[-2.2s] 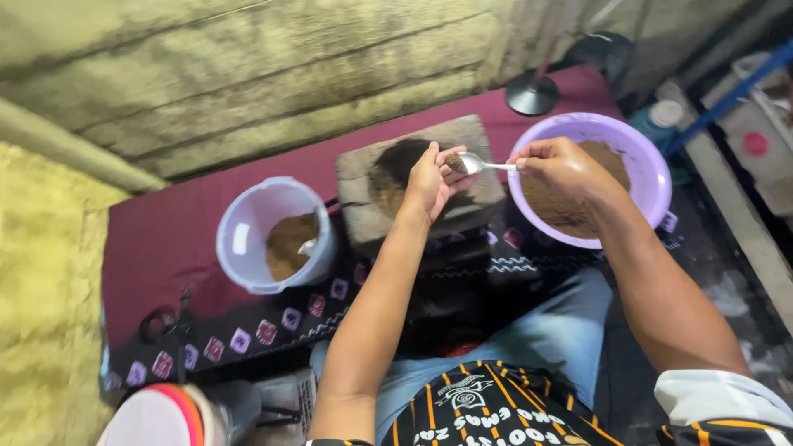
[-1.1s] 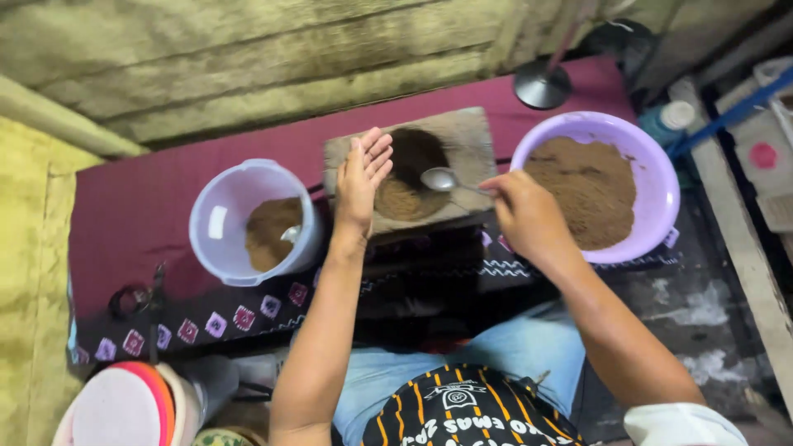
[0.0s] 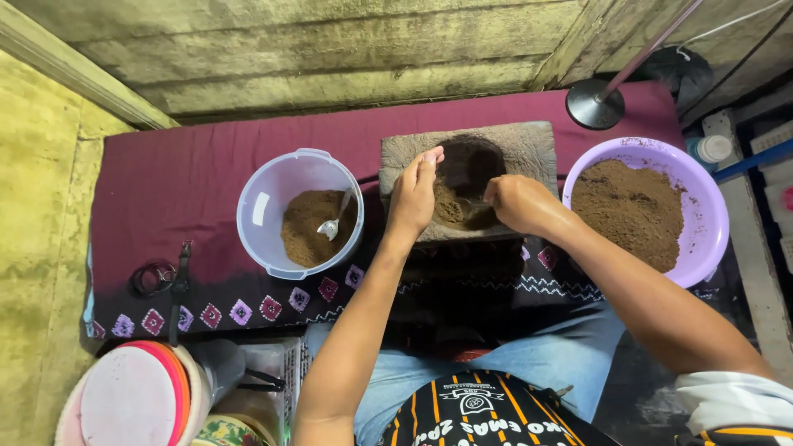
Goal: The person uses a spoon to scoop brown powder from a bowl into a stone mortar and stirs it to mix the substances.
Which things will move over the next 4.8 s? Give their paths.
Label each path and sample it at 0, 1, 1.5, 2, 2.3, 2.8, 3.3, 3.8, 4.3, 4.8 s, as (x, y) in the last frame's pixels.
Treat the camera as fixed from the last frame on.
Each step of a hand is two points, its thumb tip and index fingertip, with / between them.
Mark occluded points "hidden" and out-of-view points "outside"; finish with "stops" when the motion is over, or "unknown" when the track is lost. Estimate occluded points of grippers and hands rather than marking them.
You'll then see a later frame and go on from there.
metal spoon: (477, 202) (622, 183) (697, 211) (513, 194) (471, 184) (468, 165) (473, 208) (486, 189) (654, 187) (706, 195)
left hand: (429, 154)/(442, 148) (561, 135)/(589, 149) (695, 163)/(665, 166) (475, 114)/(489, 108) (416, 134)/(438, 127) (427, 143)/(438, 130) (412, 154)/(429, 141) (431, 160)/(443, 154) (597, 141)/(621, 155) (638, 132)/(639, 130)
right hand: (498, 202)/(494, 201) (667, 193)/(653, 187) (721, 238)/(716, 232) (548, 204)/(540, 203) (497, 189)/(493, 192) (500, 174)/(493, 171) (493, 200)/(488, 202) (524, 191)/(519, 193) (693, 204)/(680, 196) (732, 228)/(729, 214)

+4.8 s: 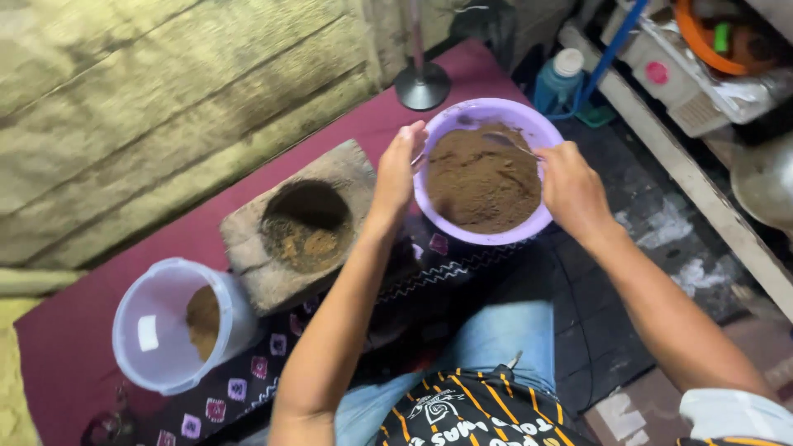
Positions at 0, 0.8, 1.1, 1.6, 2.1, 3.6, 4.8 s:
metal spoon: (513, 145) (313, 212) (319, 216) (325, 251) (360, 201) (325, 229) (312, 252)
left hand: (407, 131)/(420, 121) (217, 232)/(241, 210) (216, 235)/(240, 213) (228, 246)/(251, 226) (304, 191)/(341, 182) (186, 258)/(210, 227) (212, 269)/(235, 244)
right hand: (547, 163)/(539, 152) (334, 207)/(333, 206) (344, 209)/(339, 208) (339, 237)/(343, 235) (393, 191)/(390, 195) (338, 211)/(332, 209) (330, 237)/(333, 237)

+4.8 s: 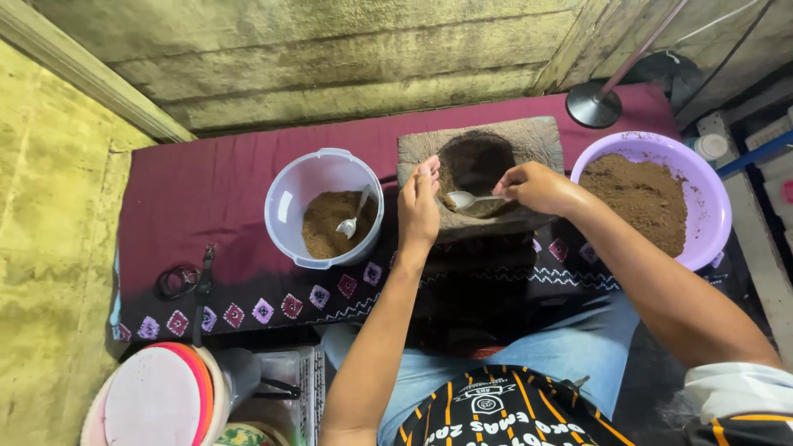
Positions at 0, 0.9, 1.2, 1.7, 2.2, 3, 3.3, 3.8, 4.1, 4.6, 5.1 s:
metal spoon: (475, 198) (685, 191) (662, 183) (486, 155) (484, 166) (482, 177) (483, 198) (544, 182) (697, 175) (678, 202) (680, 217)
left hand: (423, 166)/(435, 157) (664, 143)/(645, 146) (637, 145)/(632, 133) (442, 147)/(442, 136) (443, 147)/(448, 142) (431, 148)/(439, 136) (438, 153)/(445, 141) (499, 150)/(510, 158) (635, 123)/(642, 134) (663, 188)/(662, 173) (478, 262)/(479, 242)
right hand: (503, 191)/(499, 194) (704, 212)/(698, 208) (686, 212)/(677, 199) (521, 170)/(515, 162) (514, 169)/(509, 166) (506, 174)/(501, 168) (501, 203)/(504, 197) (580, 187)/(572, 187) (733, 199)/(724, 192) (700, 226)/(698, 221) (691, 250)/(688, 242)

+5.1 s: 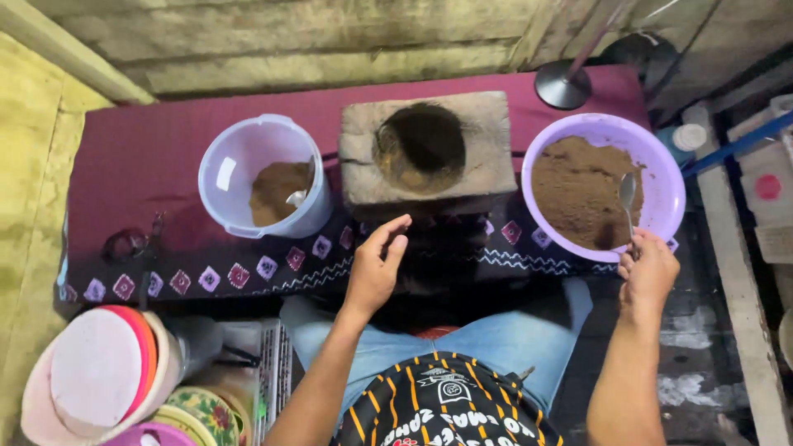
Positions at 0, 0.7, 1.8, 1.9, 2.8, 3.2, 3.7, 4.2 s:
metal spoon: (628, 206) (484, 243) (643, 206) (647, 198) (595, 181) (610, 185) (653, 193) (645, 211)
left hand: (402, 238)/(408, 218) (370, 260)/(377, 243) (546, 169)/(551, 141) (543, 169)/(549, 141) (540, 169)/(542, 136) stops
right hand: (635, 239)/(634, 232) (510, 268)/(504, 259) (659, 226)/(660, 216) (654, 213)/(652, 205) (601, 185)/(594, 186) (624, 206)/(616, 202) (661, 196)/(655, 193) (657, 227)/(655, 222)

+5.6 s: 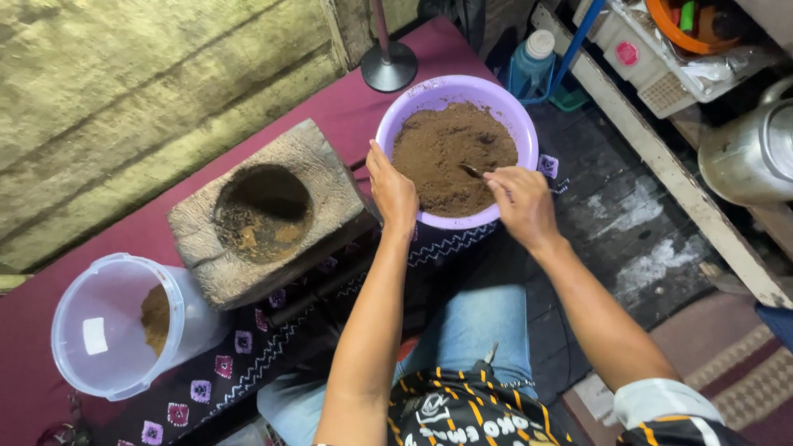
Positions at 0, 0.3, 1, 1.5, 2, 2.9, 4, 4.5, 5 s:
metal spoon: (477, 173) (455, 133) (488, 149) (434, 165) (444, 151) (427, 191) (507, 180) (466, 176) (454, 191)
right hand: (491, 183)/(487, 178) (462, 141)/(459, 142) (506, 168)/(501, 161) (444, 169)/(442, 167) (453, 155)/(449, 158) (446, 202)/(440, 201) (516, 170)/(515, 171) (486, 193)/(478, 188) (467, 200)/(461, 193)

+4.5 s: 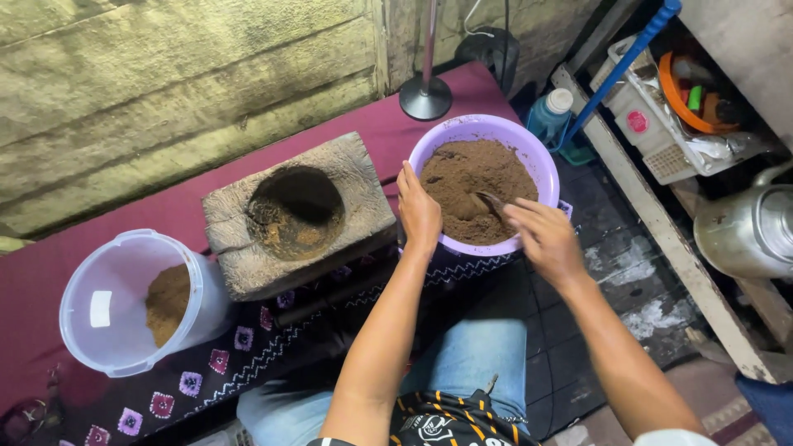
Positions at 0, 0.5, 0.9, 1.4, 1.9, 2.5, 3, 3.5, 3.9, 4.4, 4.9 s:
metal spoon: (496, 204) (482, 217) (510, 210) (470, 177) (480, 154) (473, 184) (498, 190) (521, 193) (495, 137) (485, 183) (459, 178)
left hand: (418, 192)/(405, 163) (418, 195)/(406, 162) (408, 180)/(400, 157) (420, 148)/(421, 141) (420, 147)/(419, 138) (418, 144)/(417, 138) (418, 147)/(417, 138) (420, 149)/(416, 139) (420, 147)/(418, 139) (421, 151)/(418, 140) (418, 144)/(419, 139)
right hand: (513, 223)/(505, 216) (493, 226)/(488, 219) (516, 225)/(511, 219) (483, 193)/(479, 194) (493, 169)/(487, 169) (485, 195)/(480, 190) (510, 189)/(504, 189) (520, 200)/(517, 200) (508, 151)/(502, 147) (497, 196)/(493, 192) (471, 186)/(469, 185)

